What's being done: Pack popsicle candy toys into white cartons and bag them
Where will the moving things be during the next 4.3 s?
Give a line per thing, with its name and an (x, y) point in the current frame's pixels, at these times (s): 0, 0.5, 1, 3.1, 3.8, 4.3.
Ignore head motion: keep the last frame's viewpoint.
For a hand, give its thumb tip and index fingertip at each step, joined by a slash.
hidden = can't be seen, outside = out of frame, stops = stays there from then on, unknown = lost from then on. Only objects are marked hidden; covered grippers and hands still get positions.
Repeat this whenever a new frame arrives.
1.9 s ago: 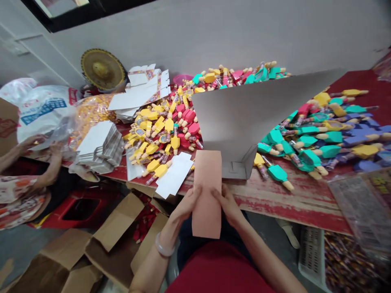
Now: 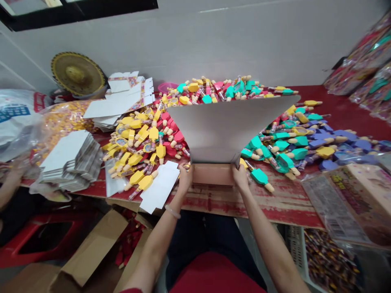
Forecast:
brown cardboard insert: (212, 174) (215, 177) (216, 178) (224, 184) stops
printed display carton with lid: (215, 138) (215, 138) (214, 147) (222, 152) (218, 140) (219, 141)
yellow popsicle candy toy: (243, 164) (241, 165) hidden (195, 179) (195, 175) (197, 170)
left hand: (202, 166)/(195, 163) (221, 172)/(221, 167) (221, 175)/(223, 171) (230, 189)/(226, 175) (227, 191)/(225, 177) (224, 189)/(226, 182)
right hand: (242, 163)/(243, 164) (252, 169)/(249, 164) unknown

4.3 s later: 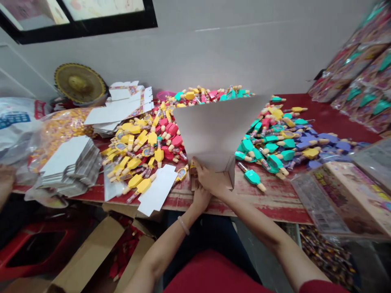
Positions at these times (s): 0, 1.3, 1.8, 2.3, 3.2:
brown cardboard insert: (222, 179) (205, 203) (206, 196) (224, 181) hidden
printed display carton with lid: (214, 142) (173, 206) (196, 185) (238, 151) (227, 137)
yellow popsicle candy toy: (192, 166) hidden (180, 187) (210, 164) hidden
yellow popsicle candy toy: hidden (204, 156) hidden hidden (204, 164)
yellow popsicle candy toy: (181, 174) (181, 174) (181, 174) (181, 174) (201, 180)
left hand: (220, 189)/(222, 182) (200, 219)/(202, 206) (208, 208)/(210, 195) (215, 174)/(214, 167) (213, 177)/(210, 176)
right hand: (210, 172)/(203, 160) (216, 156)/(211, 151) unknown

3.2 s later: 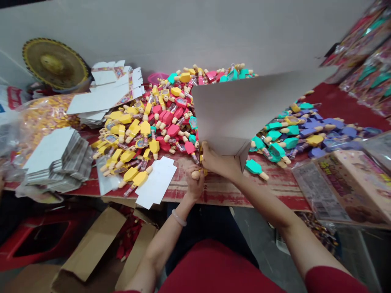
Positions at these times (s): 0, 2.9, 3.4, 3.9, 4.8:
printed display carton with lid: (227, 126) hidden hidden hidden (213, 126)
teal popsicle candy toy: hidden hidden (214, 166) (202, 157) (206, 159)

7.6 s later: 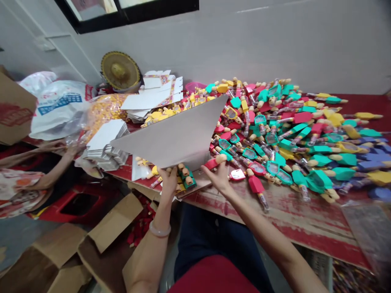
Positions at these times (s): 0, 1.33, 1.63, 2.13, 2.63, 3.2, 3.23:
printed display carton with lid: hidden hidden (181, 141) (183, 143) (183, 147) (184, 150) (184, 147)
red popsicle candy toy: (212, 163) (195, 163) (196, 163) hidden hidden hidden hidden
red popsicle candy toy: (237, 174) (237, 174) (233, 173) (218, 164) (205, 164) stops
right hand: (215, 164)/(224, 160) (202, 167)/(209, 163) (240, 174)/(236, 170) (233, 158)/(239, 152) (218, 162)/(218, 162) (223, 166)/(219, 155) (231, 166)/(229, 156)

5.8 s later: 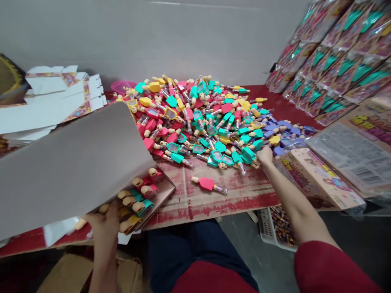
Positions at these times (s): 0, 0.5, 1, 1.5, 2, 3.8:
printed display carton with lid: hidden hidden (107, 170) (111, 171) (110, 169) (113, 185)
purple popsicle candy toy: hidden (250, 169) (222, 185) (155, 209) (157, 200) (154, 196)
right hand: (269, 151)/(271, 147) (259, 176)/(261, 175) (244, 189)/(240, 179) (180, 202)/(174, 206) (211, 186)/(213, 181) (178, 162)/(175, 162)

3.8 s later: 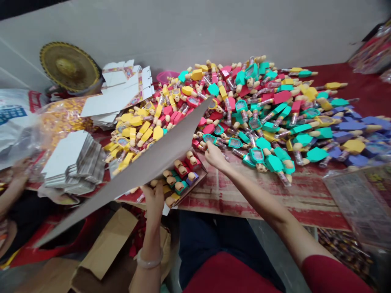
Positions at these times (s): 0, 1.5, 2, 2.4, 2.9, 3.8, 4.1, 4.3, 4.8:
printed display carton with lid: (162, 163) (181, 139) (190, 136) (192, 133) (211, 194) (197, 164) (197, 165) (194, 169) (236, 181)
teal popsicle candy toy: (180, 187) (188, 185) (193, 178) (193, 177) hidden hidden hidden hidden hidden
purple popsicle candy toy: (192, 179) (202, 180) (206, 174) (207, 174) hidden hidden hidden hidden hidden
left hand: (172, 180)/(160, 174) (179, 164)/(175, 166) (189, 157)/(185, 158) (183, 150)/(183, 154) (202, 203)/(187, 182) (194, 184)/(193, 183) (170, 166)/(171, 162) (183, 150)/(185, 155) (292, 260)/(260, 199)

